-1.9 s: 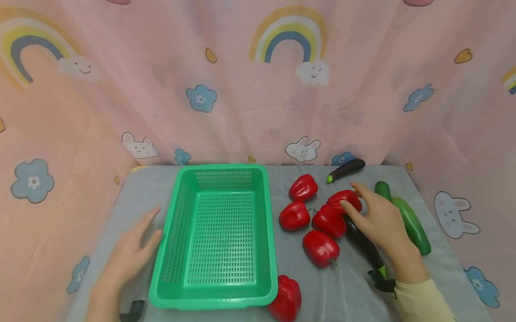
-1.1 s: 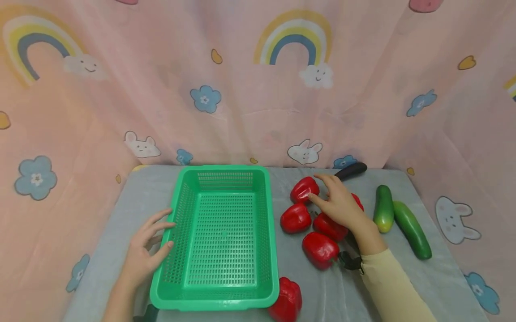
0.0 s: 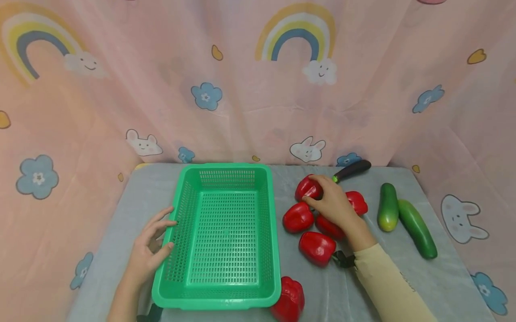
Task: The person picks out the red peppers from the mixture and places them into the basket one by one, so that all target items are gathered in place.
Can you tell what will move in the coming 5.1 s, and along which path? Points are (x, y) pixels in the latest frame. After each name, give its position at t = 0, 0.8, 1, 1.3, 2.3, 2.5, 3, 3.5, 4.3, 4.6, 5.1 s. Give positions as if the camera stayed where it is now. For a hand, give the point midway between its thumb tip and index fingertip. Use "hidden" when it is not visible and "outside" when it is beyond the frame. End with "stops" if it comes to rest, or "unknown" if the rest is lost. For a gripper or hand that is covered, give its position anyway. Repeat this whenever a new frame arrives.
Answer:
red bell pepper: (309, 189) (310, 188) (311, 186) (308, 181) (284, 171) (276, 169) (255, 168) (231, 168) (213, 174) (208, 177) (203, 183)
right hand: (317, 189) (318, 188) (318, 186) (315, 180) (291, 175) (282, 173) (261, 171) (238, 171) (221, 175) (214, 178) (210, 182)

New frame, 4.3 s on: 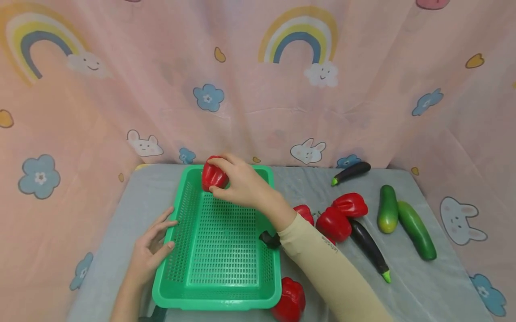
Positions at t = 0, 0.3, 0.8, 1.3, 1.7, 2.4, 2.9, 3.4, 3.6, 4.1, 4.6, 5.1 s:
red bell pepper: (215, 174) (210, 178) (204, 184) (206, 189) (206, 197) (205, 199) stops
right hand: (223, 176) (216, 179) (212, 183) (213, 188) (213, 196) (212, 198) (212, 198) (214, 196) (215, 195) (214, 191) (212, 182) (218, 180)

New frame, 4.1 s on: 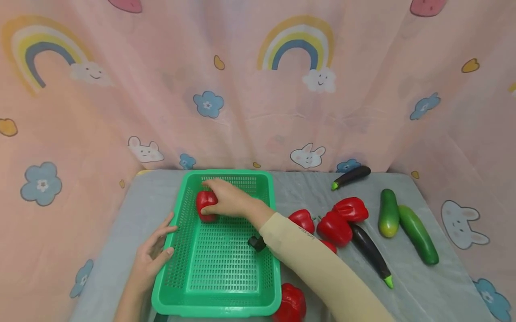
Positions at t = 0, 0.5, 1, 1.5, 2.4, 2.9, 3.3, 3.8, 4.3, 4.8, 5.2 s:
right hand: (214, 195) (212, 187) (218, 185) (232, 183) (274, 192) (292, 201) (300, 208) (306, 219) stops

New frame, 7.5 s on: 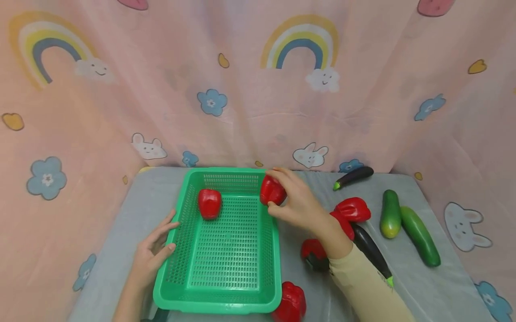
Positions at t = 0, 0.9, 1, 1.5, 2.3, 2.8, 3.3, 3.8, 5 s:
red bell pepper: (273, 190) (251, 179) (248, 178) (233, 181) (231, 193) (229, 201) stops
right hand: (278, 190) (256, 176) (253, 176) (239, 178) (236, 189) (235, 197) (236, 200) (236, 199) (233, 195)

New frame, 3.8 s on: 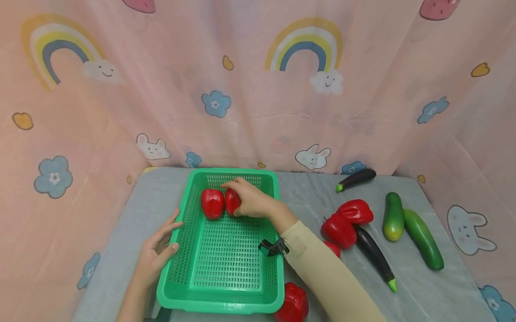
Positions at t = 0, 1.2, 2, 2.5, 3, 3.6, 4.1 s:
right hand: (239, 199) (236, 196) (251, 186) (261, 189) (285, 193) (316, 198) (338, 194)

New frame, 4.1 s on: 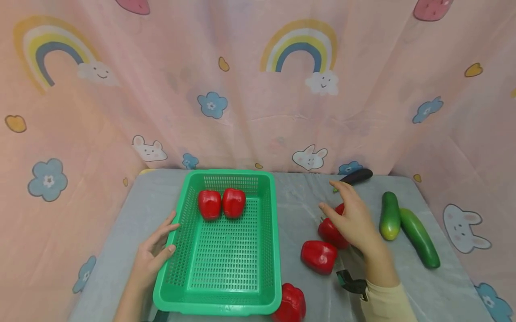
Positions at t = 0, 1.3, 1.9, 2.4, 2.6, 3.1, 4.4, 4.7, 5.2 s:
red bell pepper: (348, 212) (348, 212) (353, 209) (354, 209) (354, 209) (356, 205) (328, 200) (322, 200) (318, 198)
right hand: (335, 194) (356, 202) (362, 205) (361, 204) (361, 204) (363, 200) (331, 194) (323, 195) (317, 192)

